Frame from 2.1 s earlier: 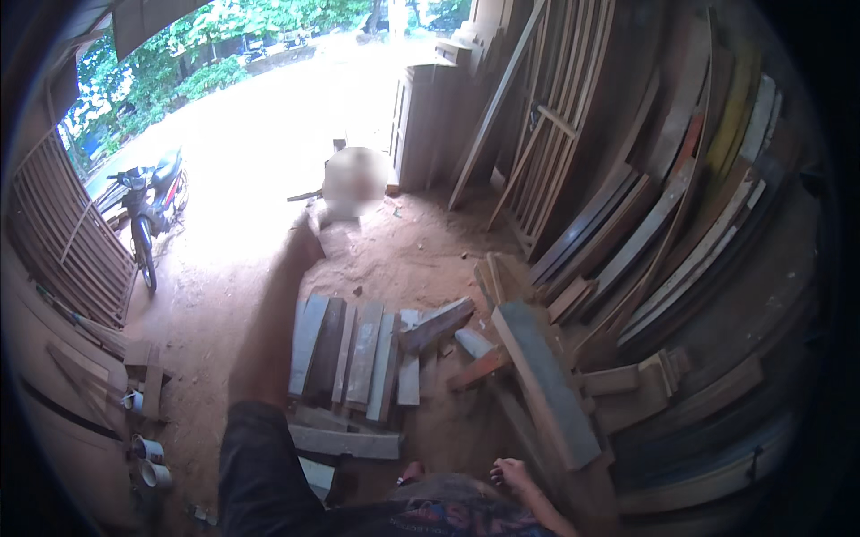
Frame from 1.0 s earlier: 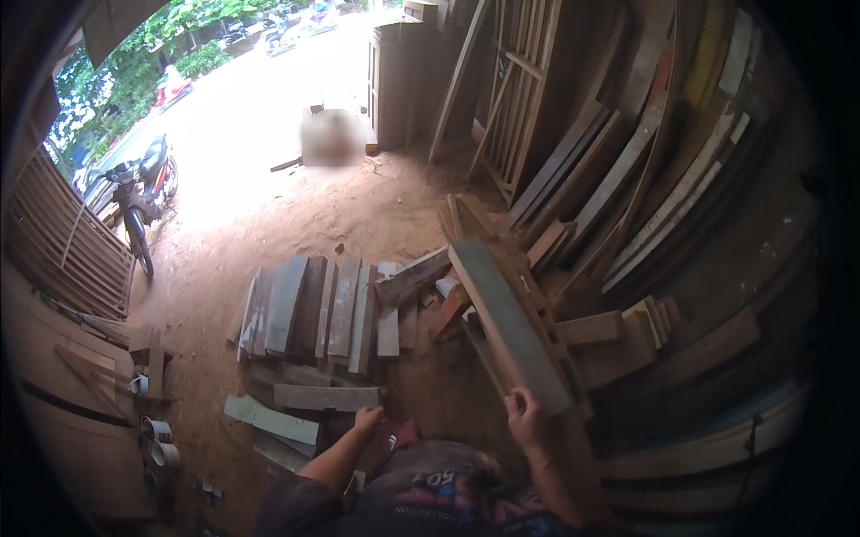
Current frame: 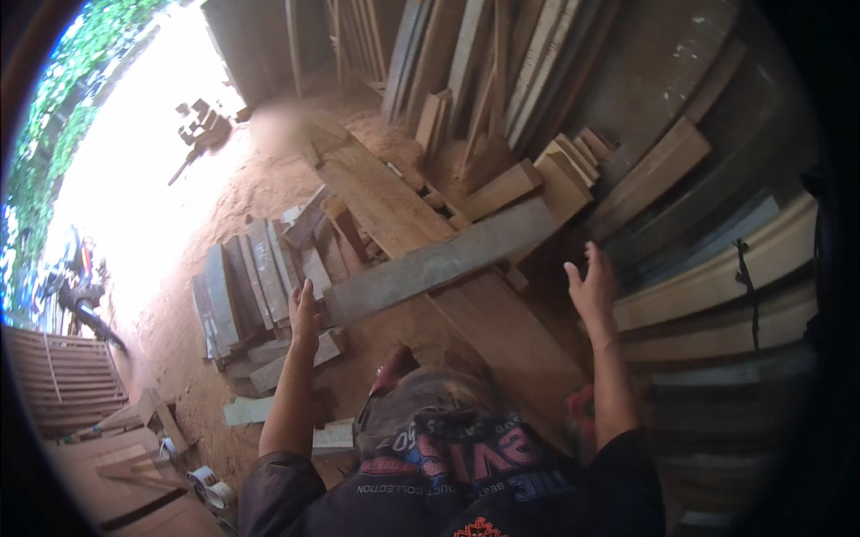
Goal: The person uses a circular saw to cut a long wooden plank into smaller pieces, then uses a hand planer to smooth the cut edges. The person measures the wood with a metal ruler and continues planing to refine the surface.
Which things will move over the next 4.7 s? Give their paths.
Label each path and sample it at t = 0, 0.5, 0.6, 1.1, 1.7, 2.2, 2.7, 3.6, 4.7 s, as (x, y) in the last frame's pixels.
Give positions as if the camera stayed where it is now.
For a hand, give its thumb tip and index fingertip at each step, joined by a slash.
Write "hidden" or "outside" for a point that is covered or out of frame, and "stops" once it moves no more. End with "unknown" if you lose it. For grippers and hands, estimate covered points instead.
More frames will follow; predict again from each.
thick wooden plank with one grey face: (438, 263) (457, 269) (460, 262) (461, 276) (432, 283) (421, 276) (404, 209) (397, 213) (384, 219)
left hand: (318, 289)/(309, 287) (418, 349)/(404, 325) (416, 356)/(388, 317) (410, 340)/(398, 324) (460, 355)/(458, 348) (462, 344)/(461, 346) (421, 272)/(444, 261) (383, 268)/(424, 266) (416, 353)/(415, 349)
right hand: (559, 271)/(578, 247) (439, 349)/(450, 323) (435, 351)/(442, 332) (442, 371)/(456, 341) (462, 393)/(478, 343) (461, 397)/(483, 330) (450, 298)/(483, 215) (420, 304)/(463, 216) (502, 337)/(518, 298)

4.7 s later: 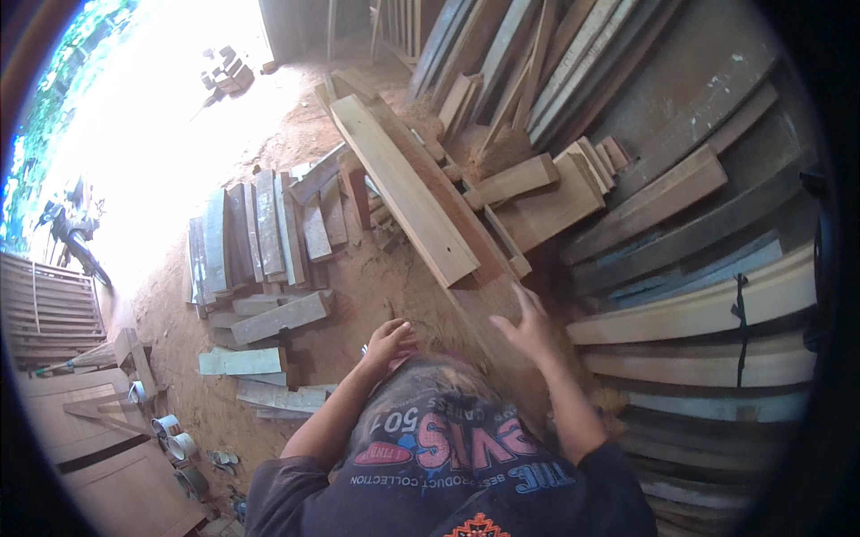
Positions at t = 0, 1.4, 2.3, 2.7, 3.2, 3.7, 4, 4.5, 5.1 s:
red electric hand planer: hidden (459, 257) (411, 186) (443, 228) (405, 180) (478, 281) (471, 271) (327, 85) (496, 308)
left hand: (407, 323)/(406, 321) (345, 371)/(349, 374) (331, 312)/(336, 315) (300, 311)/(305, 311) (336, 341)/(340, 343) (319, 362)/(322, 364) (352, 354)/(355, 358) (295, 316)/(301, 317) (335, 331)/(338, 334)
right hand: (498, 320)/(520, 284) (475, 240)/(478, 269) (426, 153)/(429, 188) (466, 213)/(467, 244) (417, 149)/(416, 182) (497, 277)/(499, 302) (497, 265)/(496, 296) (344, 61)/(342, 88) (510, 298)/(513, 327)

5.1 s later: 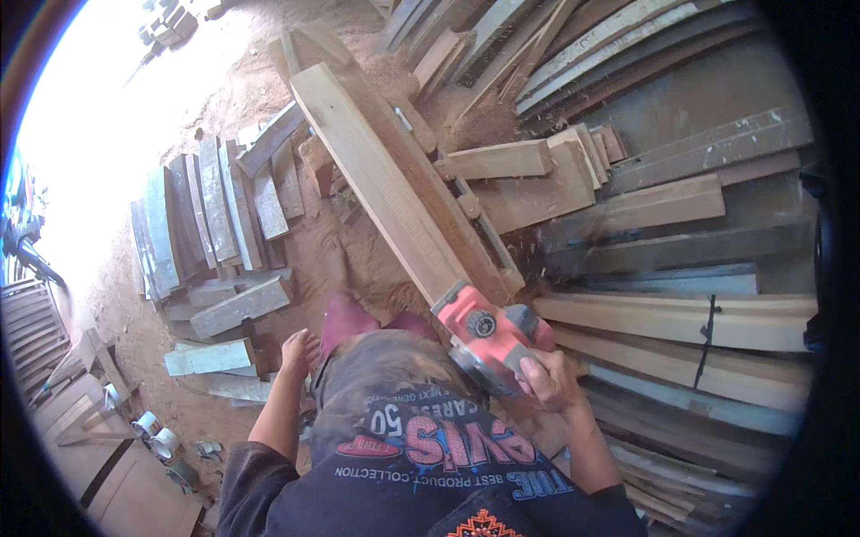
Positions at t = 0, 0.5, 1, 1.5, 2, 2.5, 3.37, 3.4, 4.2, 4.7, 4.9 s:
thick wooden plank with one grey face: (379, 188) (379, 188) (379, 188) (379, 188) (379, 188) (379, 188) (379, 188) (379, 188) (379, 188) (390, 198) (386, 207)
red electric hand planer: (492, 338) (413, 234) (310, 86) (480, 332) (336, 146) (378, 182) (415, 216) (403, 197) (419, 225) (537, 382) (535, 382)
left hand: (304, 329)/(307, 329) (298, 328)/(302, 327) (265, 329)/(269, 327) (308, 335)/(311, 335) (288, 327)/(292, 327) (275, 330)/(278, 329) (289, 319)/(293, 320) (285, 318)/(290, 319) (301, 303)/(303, 299) (453, 298)/(415, 258) (442, 307)/(409, 268)
right hand: (518, 351)/(515, 371) (443, 218)/(448, 260) (304, 35)/(309, 71) (511, 344)/(506, 367) (341, 97)/(351, 136) (388, 150)/(398, 194) (446, 206)/(450, 248) (432, 185)/(436, 226) (440, 196)/(443, 234) (560, 378)/(539, 390) (554, 378)/(536, 390)

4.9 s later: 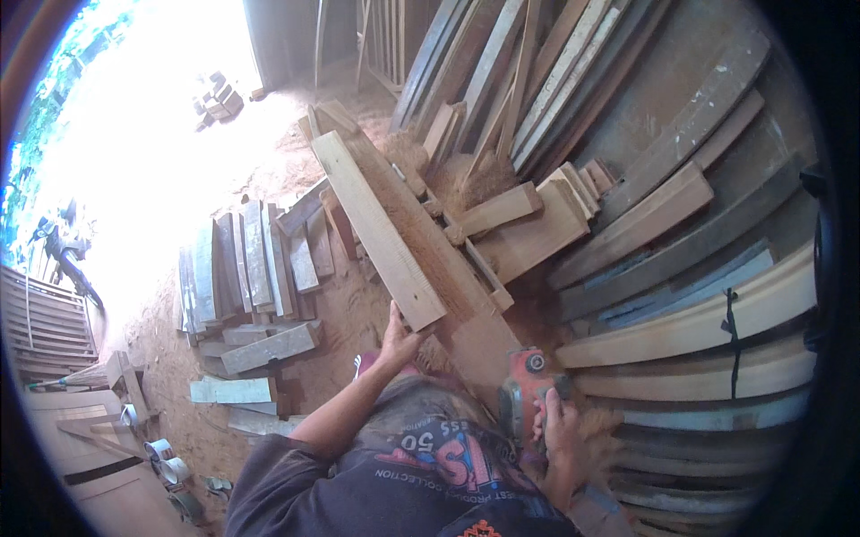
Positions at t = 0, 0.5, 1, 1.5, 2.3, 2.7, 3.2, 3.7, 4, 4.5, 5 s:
thick wooden plank with one grey face: (378, 228) (374, 230) (363, 168) (362, 163) (361, 168) (358, 175) (357, 176) (358, 172) (368, 206) (371, 231) (357, 215)
red electric hand planer: (533, 397) (519, 367) (510, 359) (509, 359) (508, 360) (508, 358) (507, 358) (509, 360) (512, 363) (470, 340) (410, 289)
left hand: (435, 324)/(409, 295) (419, 294)/(414, 287) (406, 204)/(358, 188) (395, 198)/(352, 182) (385, 204)/(347, 186) (376, 218)/(352, 186) (377, 217)/(351, 187) (380, 205)/(344, 186) (428, 274)/(387, 231) (441, 333)/(395, 288) (442, 342)/(431, 312)
right hand: (552, 390)/(537, 408) (536, 361)/(526, 378) (530, 350)/(521, 369) (527, 354)/(517, 372) (523, 354)/(514, 372) (523, 355)/(513, 371) (522, 355)/(512, 370) (527, 355)/(516, 370) (533, 358)/(521, 371) (498, 352)/(491, 370) (427, 280)/(434, 310)

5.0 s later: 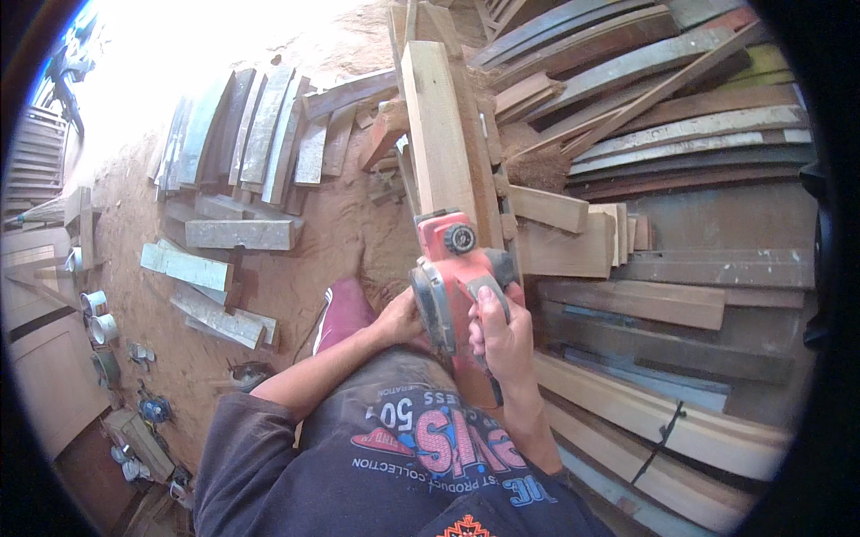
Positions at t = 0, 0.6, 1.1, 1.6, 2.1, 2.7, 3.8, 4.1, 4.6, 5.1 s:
thick wooden plank with one grey face: (438, 168) (439, 177) (443, 169) (442, 148) (441, 149) (439, 151) (439, 139) (435, 150) (438, 152) (443, 182)
red electric hand planer: (460, 285) (451, 181) (472, 340) (464, 257) (437, 120) (467, 181) (472, 209) (457, 132) (451, 36) (536, 340)
left hand: (440, 322)/(442, 287) (424, 323)/(423, 258) (426, 316)/(420, 255) (431, 305)/(424, 255) (449, 293)/(422, 233) (414, 242)/(406, 222) (428, 268)/(416, 213) (447, 269)/(422, 216) (444, 269)/(417, 220) (435, 252)/(421, 204)
right hand: (485, 289)/(473, 318) (478, 154)/(458, 183) (496, 361)/(484, 381) (489, 260)/(478, 292) (460, 82)/(450, 120) (508, 176)/(481, 205) (501, 200)/(491, 238) (485, 107)/(477, 146) (483, 1)/(461, 28) (559, 361)/(528, 372)

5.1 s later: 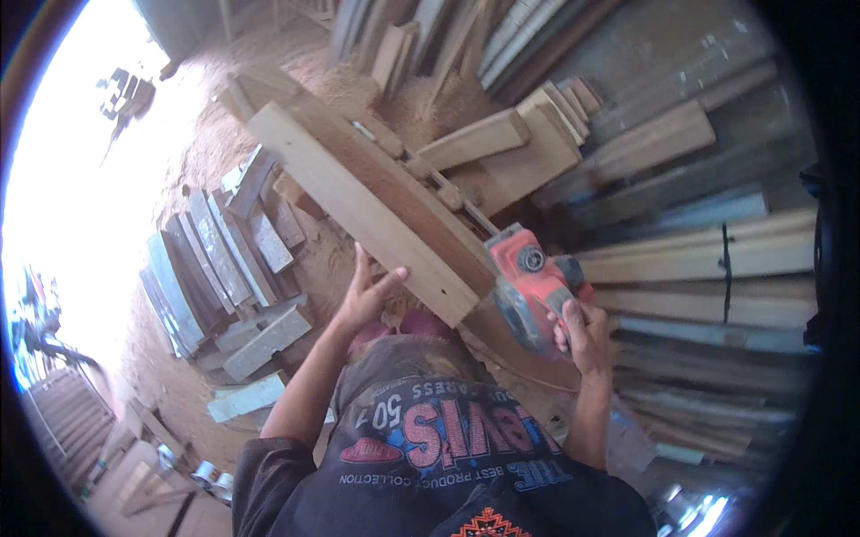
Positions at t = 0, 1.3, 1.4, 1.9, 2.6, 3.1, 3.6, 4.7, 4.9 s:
red electric hand planer: (535, 289) (541, 346) stops
metal try square ruler: hidden hidden hidden hidden (416, 275) (342, 277) (338, 280) (436, 340) (374, 324)
left hand: (403, 271)/(367, 235) (418, 326)/(393, 308) (417, 325)/(394, 309) (406, 321)/(392, 309) (323, 302)/(347, 293) (266, 292)/(282, 291) (264, 291)/(280, 292) (381, 380)/(376, 356) (375, 380)/(365, 365)
right hand: (565, 297)/(548, 318) (616, 380)/(612, 377) (617, 382)/(614, 379) (641, 387)/(641, 385) (431, 271)/(419, 261) (401, 211)/(400, 201) (398, 217)/(395, 203) (475, 262)/(453, 293) (454, 295)/(459, 248)

